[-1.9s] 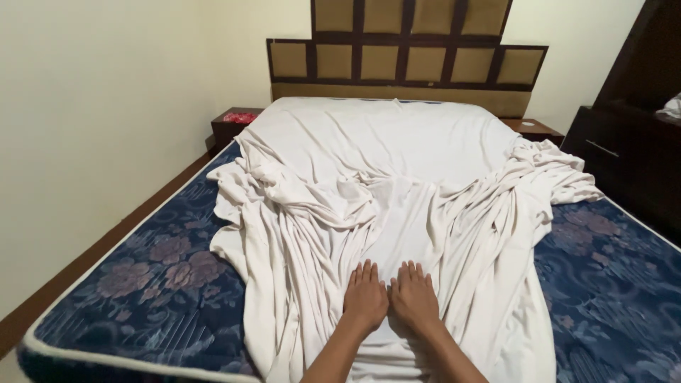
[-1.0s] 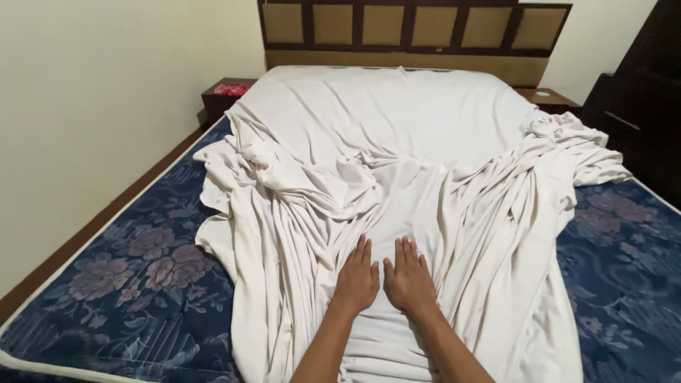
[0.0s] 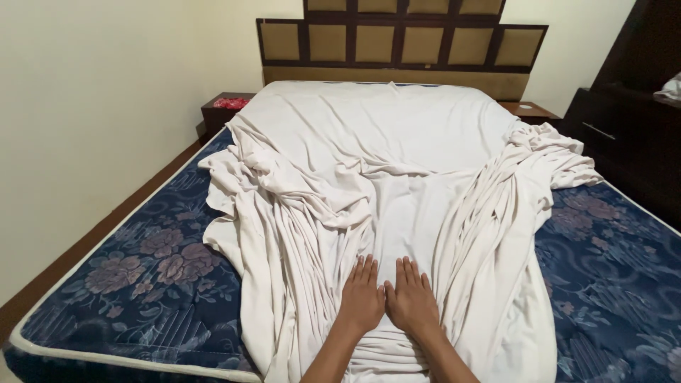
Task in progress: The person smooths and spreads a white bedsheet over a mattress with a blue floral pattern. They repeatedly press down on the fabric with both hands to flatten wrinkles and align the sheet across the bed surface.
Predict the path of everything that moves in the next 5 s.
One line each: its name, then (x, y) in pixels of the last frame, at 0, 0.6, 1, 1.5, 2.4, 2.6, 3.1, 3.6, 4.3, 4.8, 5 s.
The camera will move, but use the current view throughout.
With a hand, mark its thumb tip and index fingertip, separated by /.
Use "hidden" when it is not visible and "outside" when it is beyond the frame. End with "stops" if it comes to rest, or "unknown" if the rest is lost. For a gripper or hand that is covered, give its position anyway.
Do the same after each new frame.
left hand: (382, 286)/(373, 261) (382, 289)/(367, 263) (384, 293)/(369, 268) (386, 299)/(370, 272) (388, 259)/(377, 238) (388, 261)/(378, 239) (388, 265)/(379, 242) (391, 266)/(379, 243) (394, 275)/(377, 251) stops
right hand: (388, 284)/(403, 260) (391, 287)/(406, 264) (393, 292)/(409, 268) (395, 298)/(411, 273) (402, 259)/(416, 240) unknown

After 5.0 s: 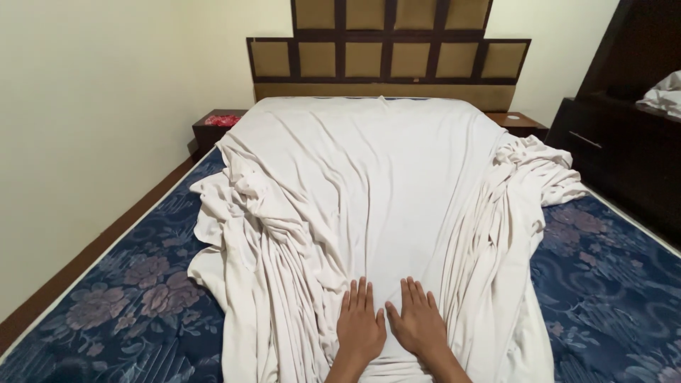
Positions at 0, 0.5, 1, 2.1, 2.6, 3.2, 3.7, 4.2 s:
white bedsheet: (383, 221) (388, 191) (388, 191) (388, 191) (388, 191) (388, 191) (397, 216) (404, 215)
left hand: (382, 311)/(368, 285) (393, 279)/(381, 255) (341, 200)/(326, 182) (252, 84)/(247, 75) (232, 100)/(231, 91) (230, 203)/(235, 190) (290, 245)/(297, 229) (299, 238)/(305, 223)
right hand: (389, 305)/(408, 281) (401, 274)/(415, 251) (389, 171)/(408, 153) (292, 71)/(316, 64) (276, 88)/(303, 79) (257, 199)/(285, 189) (290, 241)/(308, 230) (297, 236)/(309, 223)

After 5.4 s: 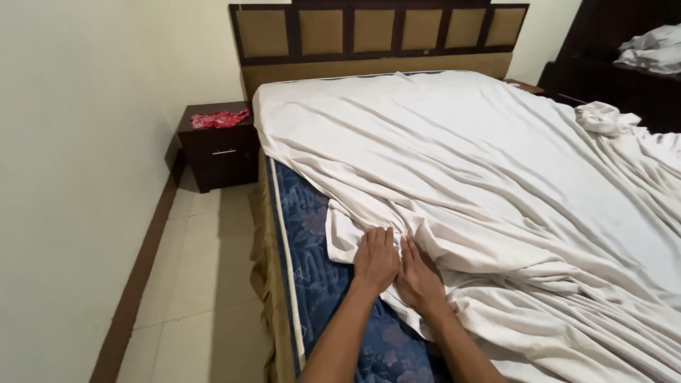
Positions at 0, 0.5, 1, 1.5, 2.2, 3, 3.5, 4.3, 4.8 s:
left hand: (396, 251)/(388, 229) (399, 254)/(395, 231) (396, 259)/(392, 236) (395, 265)/(389, 241) (396, 267)/(389, 243) (392, 272)/(384, 245) (393, 277)/(383, 251) (396, 292)/(385, 269) (394, 293)/(384, 269)
right hand: (397, 263)/(402, 242) (400, 256)/(412, 236) (398, 259)/(410, 235) (397, 264)/(407, 239) (399, 266)/(408, 240) (395, 271)/(405, 245) (395, 277)/(406, 250) (398, 293)/(408, 265) (397, 295)/(408, 267)

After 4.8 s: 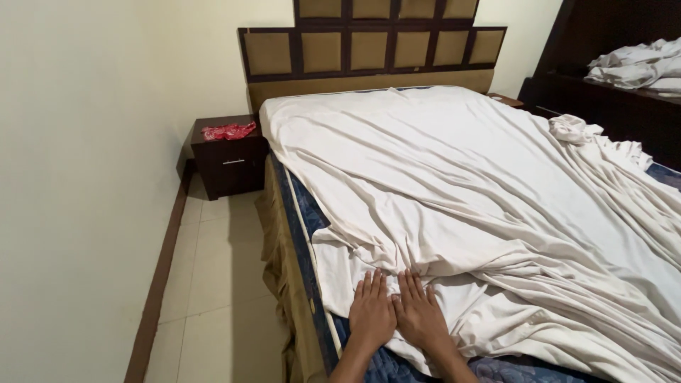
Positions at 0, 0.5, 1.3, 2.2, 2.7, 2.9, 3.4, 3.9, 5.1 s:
left hand: (392, 299)/(382, 276) (393, 302)/(384, 280) (392, 323)/(383, 297) (399, 282)/(390, 259) (400, 253)/(396, 235) (403, 253)/(398, 235) (396, 270)/(390, 249) (394, 276)/(387, 255) (395, 293)/(385, 272)
right hand: (395, 300)/(405, 275) (396, 305)/(406, 279) (396, 326)/(404, 300) (400, 295)/(404, 268) (403, 259)/(413, 239) (404, 256)/(413, 236) (399, 273)/(409, 250) (398, 281)/(405, 256) (398, 299)/(404, 274)

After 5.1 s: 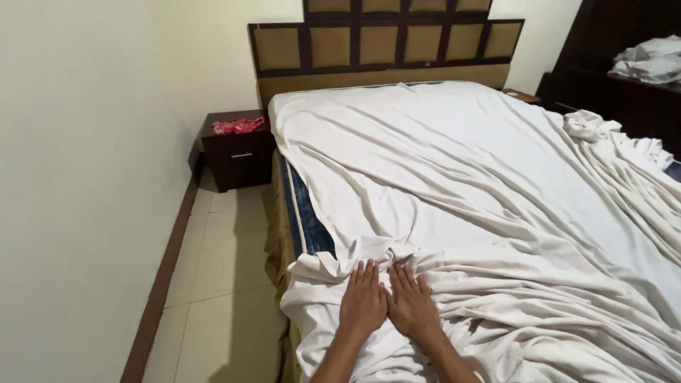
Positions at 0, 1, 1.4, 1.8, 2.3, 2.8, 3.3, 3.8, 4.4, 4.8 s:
white bedsheet: (471, 220) (465, 212) (461, 218) (452, 216) (458, 213) (459, 211) (458, 210) (463, 214) (461, 202) (458, 206)
left hand: (382, 285)/(374, 264) (381, 279)/(371, 258) (378, 263)/(372, 241) (378, 259)/(368, 237) (371, 261)/(362, 240) (366, 265)/(355, 246) (359, 267)/(348, 247) (383, 247)/(377, 227) (388, 259)/(380, 237) (375, 263)/(361, 240)
right hand: (386, 291)/(393, 267) (387, 283)/(393, 259) (382, 266)/(395, 246) (380, 261)/(393, 240) (376, 262)/(389, 240) (370, 266)/(384, 244) (364, 270)/(378, 248) (397, 247)/(407, 228) (405, 260)/(428, 237) (388, 266)/(413, 241)

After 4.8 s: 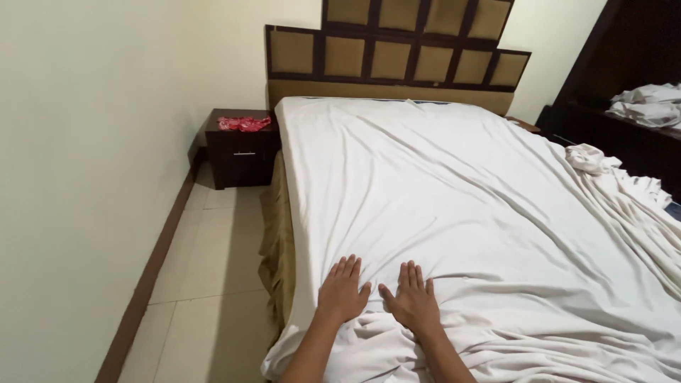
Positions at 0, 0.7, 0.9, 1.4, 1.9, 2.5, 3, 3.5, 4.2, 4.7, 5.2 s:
white bedsheet: (455, 232) (461, 230) (455, 231) (455, 229) (456, 229) (457, 231) (462, 229) (457, 235) (457, 235) (457, 235) (453, 254)
left hand: (367, 284)/(355, 258) (371, 272)/(355, 249) (389, 269)/(380, 249) (390, 287)/(379, 262) (392, 290)/(382, 265) (393, 291)/(383, 268) (391, 286)/(381, 263) (393, 271)/(382, 249) (377, 330)/(365, 300) (380, 381)/(368, 344) (389, 368)/(382, 332)
right hand: (380, 288)/(407, 264) (375, 279)/(399, 261) (391, 274)/(408, 253) (394, 287)/(415, 263) (394, 289)/(415, 266) (395, 293)/(416, 271) (394, 281)/(415, 261) (409, 272)/(427, 252) (408, 307)/(434, 283) (389, 381)/(410, 347) (394, 363)/(413, 335)

